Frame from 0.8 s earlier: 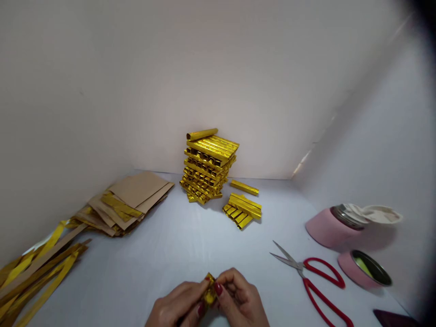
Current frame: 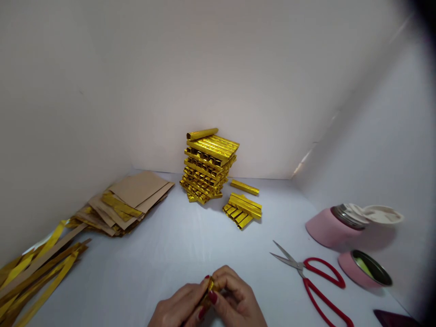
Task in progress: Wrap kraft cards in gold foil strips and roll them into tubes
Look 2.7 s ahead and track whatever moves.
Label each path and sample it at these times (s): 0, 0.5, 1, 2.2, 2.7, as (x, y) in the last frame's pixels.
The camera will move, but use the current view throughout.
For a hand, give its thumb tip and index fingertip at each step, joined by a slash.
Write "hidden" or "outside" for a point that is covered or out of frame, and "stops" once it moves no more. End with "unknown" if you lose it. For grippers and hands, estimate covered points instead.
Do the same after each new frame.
right hand: (212, 291)/(210, 301) (210, 294)/(207, 302) (212, 288)/(210, 293) (209, 292)/(207, 294) (218, 286)/(214, 282)

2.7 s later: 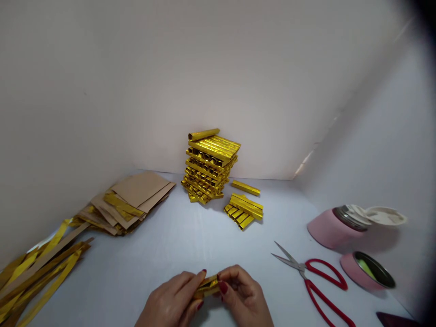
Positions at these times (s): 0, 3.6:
left hand: (201, 298)/(211, 275) (205, 302)/(210, 284)
right hand: (219, 286)/(215, 282) (214, 295)/(206, 296)

